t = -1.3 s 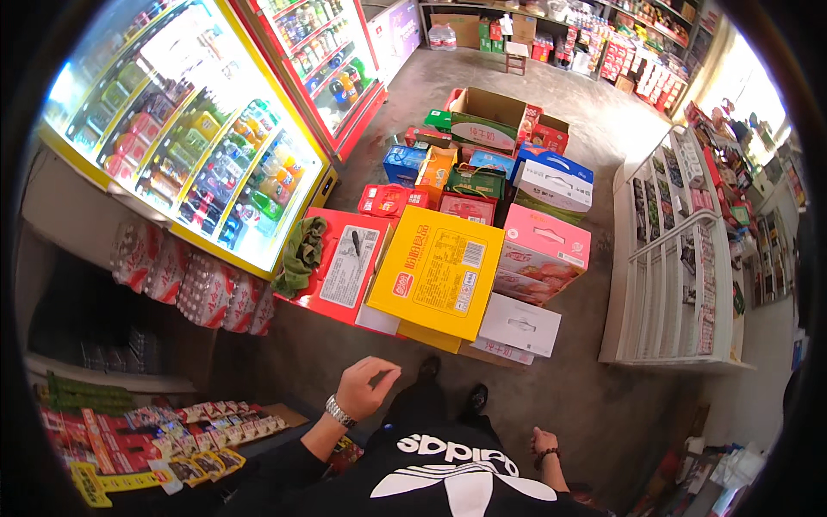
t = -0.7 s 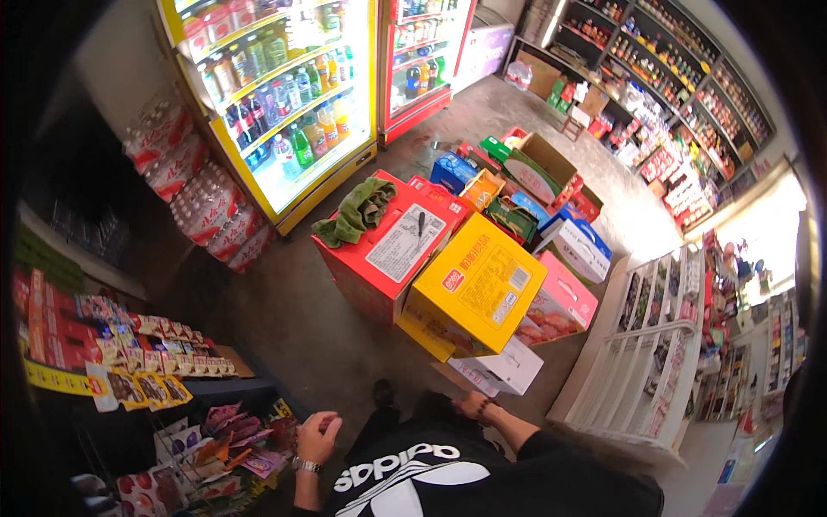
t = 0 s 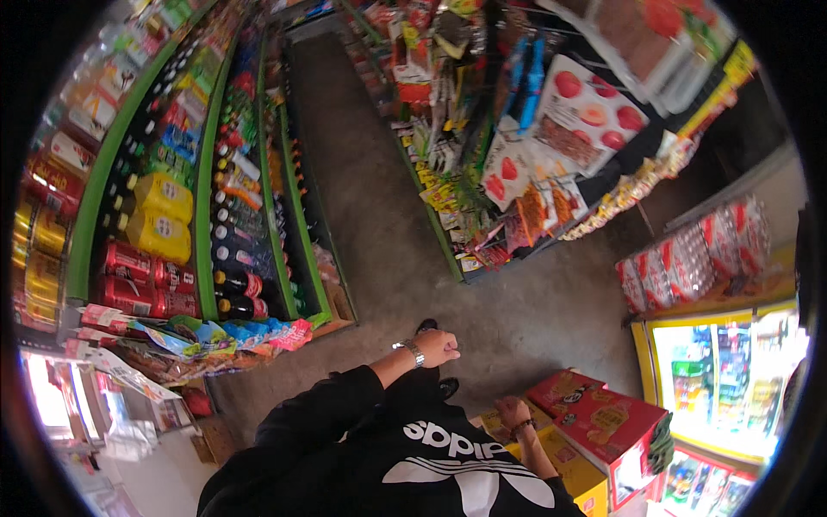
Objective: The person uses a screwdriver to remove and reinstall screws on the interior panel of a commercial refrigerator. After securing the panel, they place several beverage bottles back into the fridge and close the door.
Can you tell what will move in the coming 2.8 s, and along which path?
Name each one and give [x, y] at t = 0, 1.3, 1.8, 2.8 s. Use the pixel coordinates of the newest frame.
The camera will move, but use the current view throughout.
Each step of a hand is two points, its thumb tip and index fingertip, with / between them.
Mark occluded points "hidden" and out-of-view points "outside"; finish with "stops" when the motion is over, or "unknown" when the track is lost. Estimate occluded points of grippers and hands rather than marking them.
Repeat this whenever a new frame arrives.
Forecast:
left hand: [457, 358]/[449, 353] [357, 214]/[358, 221] [330, 184]/[335, 186] [332, 180]/[337, 183]
right hand: [493, 408]/[498, 411] [386, 186]/[392, 192] [333, 162]/[338, 165] [302, 176]/[302, 176]

